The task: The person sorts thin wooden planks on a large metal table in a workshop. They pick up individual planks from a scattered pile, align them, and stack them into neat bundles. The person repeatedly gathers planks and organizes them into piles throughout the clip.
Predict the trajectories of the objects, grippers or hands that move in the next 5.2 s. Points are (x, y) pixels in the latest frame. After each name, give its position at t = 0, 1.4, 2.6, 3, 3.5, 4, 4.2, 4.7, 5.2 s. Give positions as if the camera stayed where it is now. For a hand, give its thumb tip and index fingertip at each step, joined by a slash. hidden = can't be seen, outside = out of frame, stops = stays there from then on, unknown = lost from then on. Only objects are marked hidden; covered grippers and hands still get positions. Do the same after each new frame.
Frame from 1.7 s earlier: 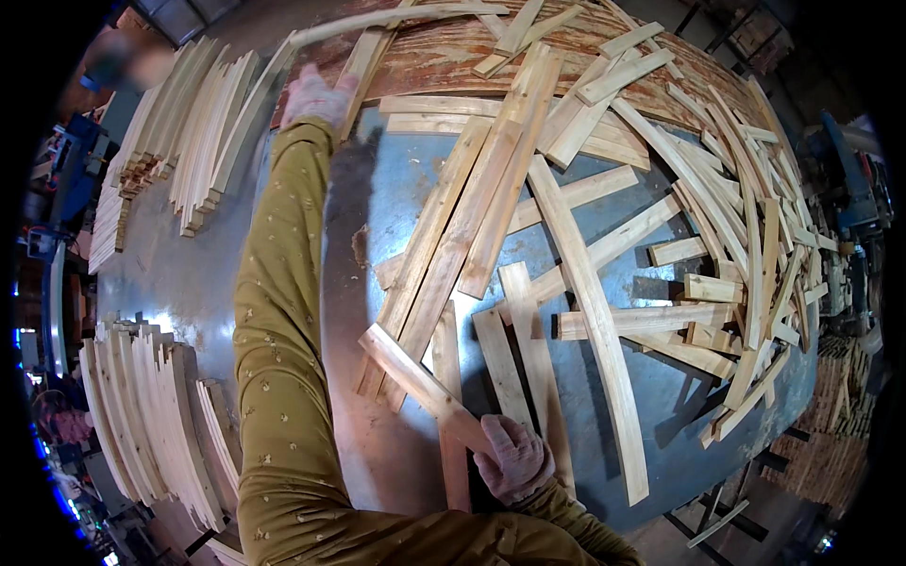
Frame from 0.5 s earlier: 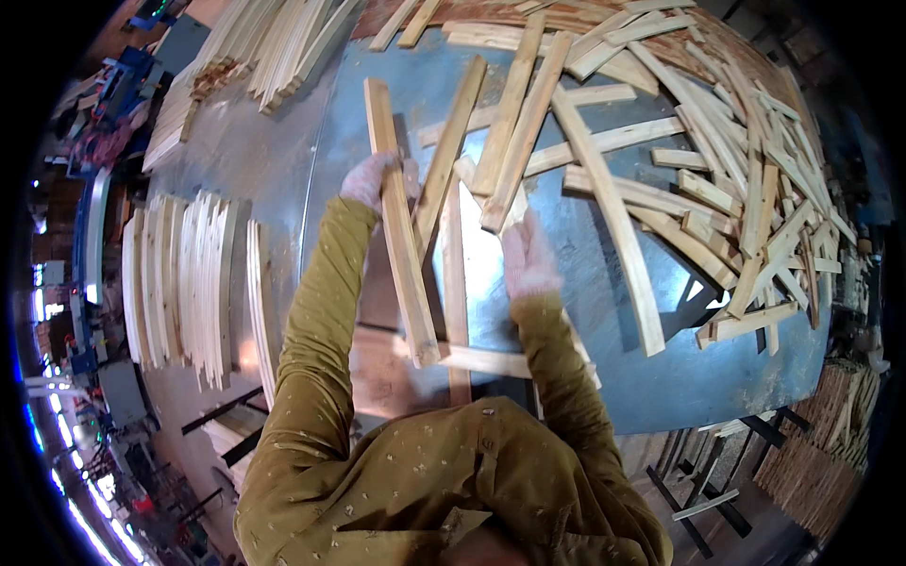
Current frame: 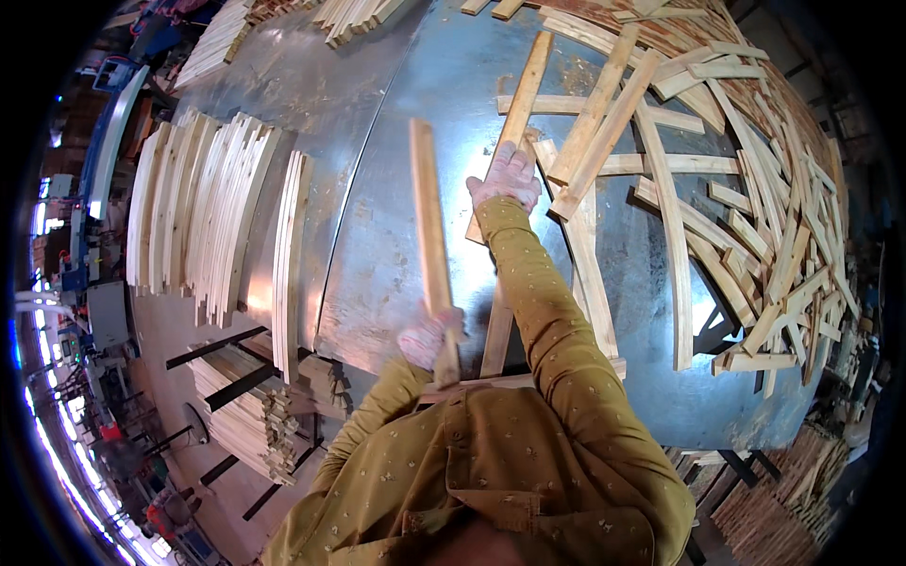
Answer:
reddish wooden plank: (517, 381) (517, 381) (517, 381) (517, 381) (517, 381) (358, 328) (433, 299) (428, 296) (388, 295)
light wooden plank: (512, 130) (537, 221) (596, 212) (582, 222) (463, 337) (519, 220) (513, 225) (504, 215) (470, 223)
tan wooden plank: (595, 102) (485, 58) (398, 227) (399, 212) (351, 259) (357, 265) (438, 265) (448, 251) (388, 253)
tan wooden plank: (606, 134) (606, 134) (609, 197) (587, 200) (460, 300) (545, 283) (490, 242) (488, 245) (447, 255)
small bundle of pale planks: (289, 262) (289, 262) (301, 238) (290, 271) stops
left hand: (443, 311)/(441, 303) (436, 23)/(450, 47) (310, 290)/(292, 278) (398, 289)/(370, 260) (351, 302)/(371, 275) (394, 325)/(387, 306) (467, 316)/(450, 291) (435, 301)/(467, 305) (414, 318)/(409, 295)
right hand: (475, 177)/(515, 146) (535, 358)/(547, 310) (596, 311)/(632, 279) (580, 330)/(618, 290) (551, 389)/(550, 366) (561, 338)/(564, 309) (495, 270)/(537, 244) (494, 254)/(503, 250) (481, 295)/(482, 281)

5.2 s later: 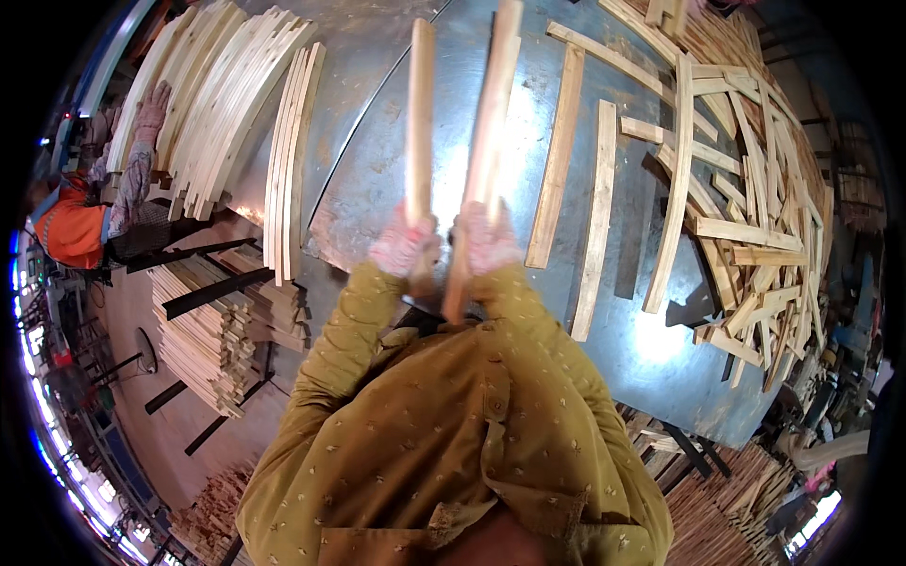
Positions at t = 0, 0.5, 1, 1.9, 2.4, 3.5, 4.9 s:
reddish wooden plank: (422, 170) (440, 126) (419, 121) (425, 126) (425, 126) hidden hidden
light wooden plank: (498, 141) (489, 135) (500, 118) (605, 149) (447, 121) hidden hidden
tan wooden plank: (419, 141) (420, 140) (401, 115) (414, 126) (414, 126) hidden hidden
tan wooden plank: (481, 156) (458, 130) (410, 123) (422, 129) (422, 129) hidden hidden
orange-brown wooden plank: (556, 156) (556, 156) (556, 156) (556, 156) (508, 147) (418, 149) hidden
pale wooden plank: (597, 219) (597, 219) (597, 219) (597, 219) (597, 219) (371, 101) hidden
left hand: (425, 217)/(418, 198) (441, 197)/(443, 184) (391, 236)/(360, 208) (520, 221)/(521, 206) (420, 233)/(386, 209) (381, 211)/(361, 194) (539, 179)/(511, 165)
right hand: (499, 208)/(496, 200) (452, 239)/(458, 222) (473, 216)/(502, 184) (597, 164)/(586, 156) (465, 228)/(485, 201) (505, 155)/(534, 115) (614, 226)/(640, 208)

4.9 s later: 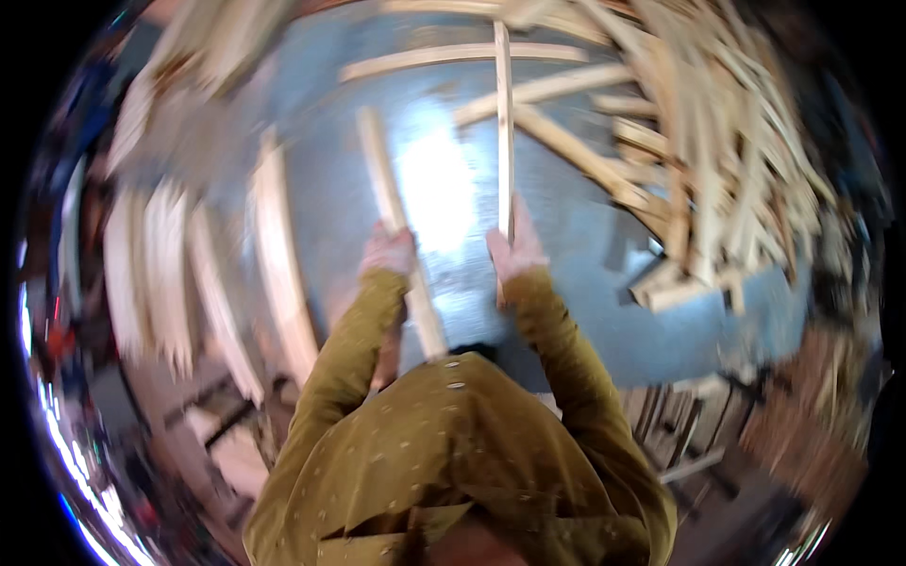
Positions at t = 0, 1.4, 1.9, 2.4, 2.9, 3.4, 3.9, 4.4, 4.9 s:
small bundle of pale planks: (222, 300) (222, 300) (222, 300) (228, 296) (177, 367) (169, 349) (239, 288) (215, 349) (233, 496)
thick bundle of wooden planks: (280, 255) (186, 115) (325, 249) (315, 263) (220, 310) (198, 311) stops
left hand: (402, 230)/(381, 227) (184, 157)/(155, 141) (322, 268)/(316, 263) (254, 339)/(221, 339) (201, 408)/(182, 397) (215, 413)/(183, 408) (239, 347)/(219, 339) (252, 412)/(223, 393) (252, 488)/(250, 506)
right hand: (491, 234)/(515, 197) (250, 93)/(261, 80) (342, 281)/(362, 227) (327, 283)/(348, 227) (229, 329)/(246, 279) (261, 250)/(259, 238) (249, 263)/(254, 253) (284, 265)/(276, 240) (242, 478)/(231, 472)

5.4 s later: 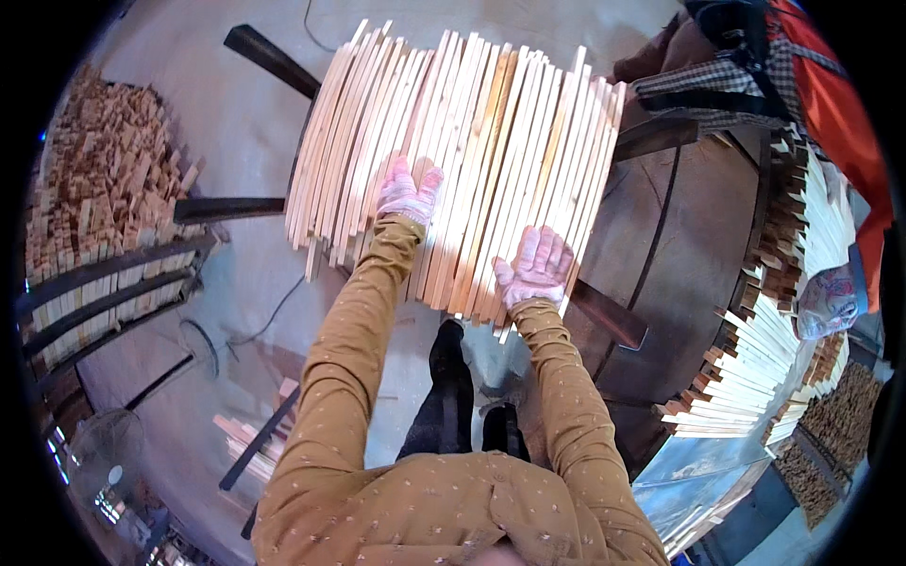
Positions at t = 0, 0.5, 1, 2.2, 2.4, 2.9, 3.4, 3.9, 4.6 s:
left hand: (435, 182)/(393, 159) (549, 256)/(542, 213) (550, 559)/(561, 549) (595, 565)/(590, 558) outside outside/(595, 558) (603, 565)/(599, 557) (599, 565)/(595, 555) (608, 539)/(632, 515)
right hand: (496, 262)/(534, 228) (565, 462)/(587, 454) (599, 559)/(604, 561) outside outside outside outside/(599, 561) outside (594, 542)/(598, 530)

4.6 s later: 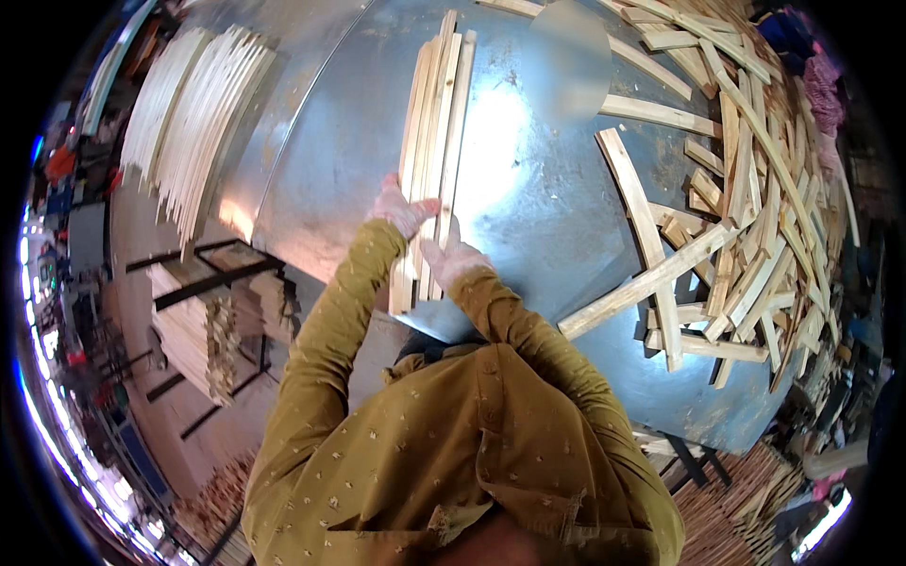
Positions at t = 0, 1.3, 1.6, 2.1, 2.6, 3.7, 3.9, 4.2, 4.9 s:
bunch of wooden planks: (429, 163) (302, 131) (241, 137) (223, 160) stops
pale wooden plank: (648, 279) (648, 279) (648, 279) (525, 226) (316, 170) stops
pale wooden plank: (644, 241) (644, 241) (644, 241) (644, 241) (568, 191) (458, 167) (460, 184) (442, 195) (420, 165)
yellow-orange knotty plank: hidden hidden hidden hidden hidden (534, 199) (507, 172) (517, 202) (526, 189)
light wooden plank: hidden hidden hidden hidden hidden (554, 106) (533, 106) (564, 95) (427, 158)
left hand: (441, 203)/(387, 169) (312, 173)/(279, 155) (233, 203)/(211, 194) (462, 267)/(474, 246) (463, 252)/(465, 239) (437, 258)/(419, 219) (451, 249)/(445, 220) (424, 246)/(441, 235) (428, 242)/(402, 233)
right hand: (421, 241)/(458, 213) (318, 225)/(328, 201) (521, 205)/(568, 185) (525, 256)/(571, 232) (537, 231)/(546, 206) (556, 169)/(534, 163) (526, 155)/(513, 148) (545, 182)/(566, 164) (492, 236)/(531, 202)

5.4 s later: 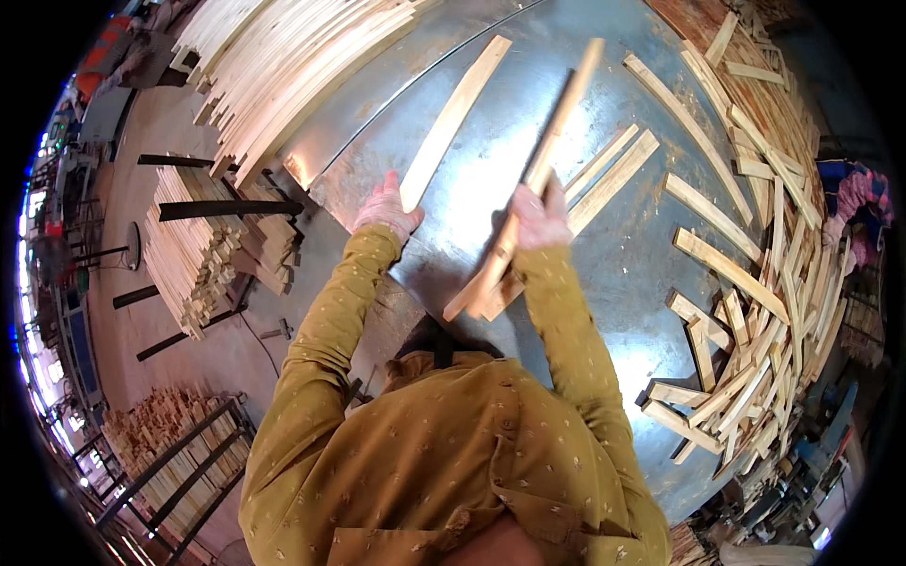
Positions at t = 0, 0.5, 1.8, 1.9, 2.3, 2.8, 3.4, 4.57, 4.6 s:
pale wooden plank: (446, 127) (424, 119) (406, 128) stops
yellow-orange knotty plank: (535, 177) hidden (611, 219) (560, 148) (414, 113) (418, 137) stops
long light wooden plank: (699, 134) (699, 134) (699, 134) (699, 134) (675, 91) (680, 110) (560, 215) hidden hidden
tan wooden plank: (736, 273) (736, 273) (723, 199) (717, 195) (666, 111) (678, 168) (599, 222) hidden hidden
pale wooden plank: (715, 216) (715, 216) (715, 216) (715, 216) (715, 216) (715, 216) (715, 216) (669, 186) (658, 193)
left hand: (417, 209)/(391, 181) (388, 211)/(370, 187) (593, 312)/(588, 282) (540, 272)/(531, 252) (385, 209)/(366, 186) (514, 242)/(483, 191) (570, 256)/(553, 243) (642, 273)/(631, 254) (634, 272)/(619, 255)
right hand: (517, 191)/(542, 170) (564, 223)/(604, 213) (754, 257)/(770, 242) (759, 267)/(768, 257) (722, 188)/(733, 165) (700, 162)/(688, 159) (597, 261)/(601, 254) (777, 224)/(788, 219) (786, 241)/(796, 239)

